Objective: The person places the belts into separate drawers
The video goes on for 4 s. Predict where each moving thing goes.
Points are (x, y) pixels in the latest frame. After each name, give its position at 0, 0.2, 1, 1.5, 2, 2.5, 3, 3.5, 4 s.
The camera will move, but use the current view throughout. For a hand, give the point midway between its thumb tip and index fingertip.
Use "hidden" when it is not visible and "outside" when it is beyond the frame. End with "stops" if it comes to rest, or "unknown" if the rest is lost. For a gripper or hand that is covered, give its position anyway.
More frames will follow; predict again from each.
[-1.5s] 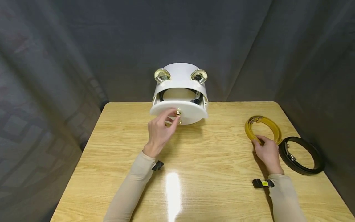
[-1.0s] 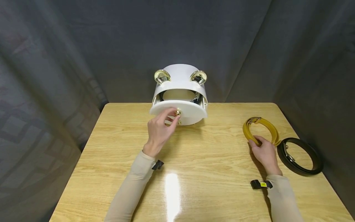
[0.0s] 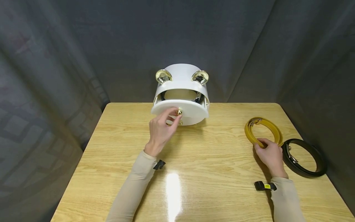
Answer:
white arched drawer with gold knob: (180, 109) (180, 109) (180, 108) (181, 106) (181, 106) (181, 104) (181, 103) (181, 101) (181, 99)
left hand: (181, 113) (181, 113) (181, 112) (182, 110) (183, 109) (183, 108) (183, 105) (184, 104) (184, 101)

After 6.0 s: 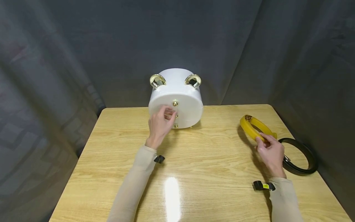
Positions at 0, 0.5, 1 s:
left hand: (176, 110) (179, 117) (180, 117)

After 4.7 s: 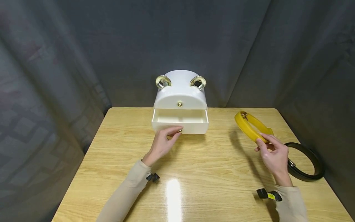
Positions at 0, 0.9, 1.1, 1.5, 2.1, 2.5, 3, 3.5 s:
coiled yellow belt: (254, 127) (252, 125) (252, 124) (251, 122) (250, 122) (247, 121) (238, 121) (228, 124)
left hand: (183, 132) (182, 136) (182, 136) (182, 137) (155, 122) stops
right hand: (262, 138) (261, 137) (260, 136) (261, 134) (260, 135) (257, 134) (249, 134) (239, 137)

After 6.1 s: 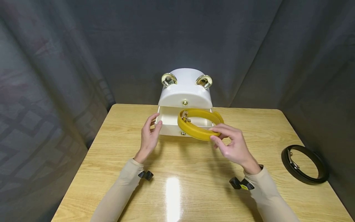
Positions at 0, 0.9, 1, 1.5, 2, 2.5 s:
coiled yellow belt: (200, 124) (196, 122) (195, 122) (193, 121) (192, 119) (190, 117)
right hand: (212, 135) (207, 132) (206, 131) (203, 129) (200, 125) (196, 122)

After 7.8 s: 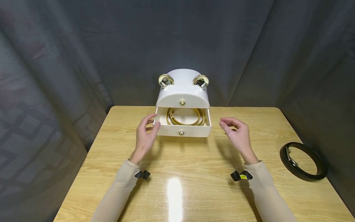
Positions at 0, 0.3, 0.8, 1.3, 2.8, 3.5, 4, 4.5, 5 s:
left hand: (159, 119) (159, 119) (161, 122) (168, 126) (182, 135) (183, 135) (183, 135) (183, 134) (183, 132)
right hand: (224, 122) (228, 123) (232, 126) (234, 128) (241, 136) (243, 138) (240, 140) stops

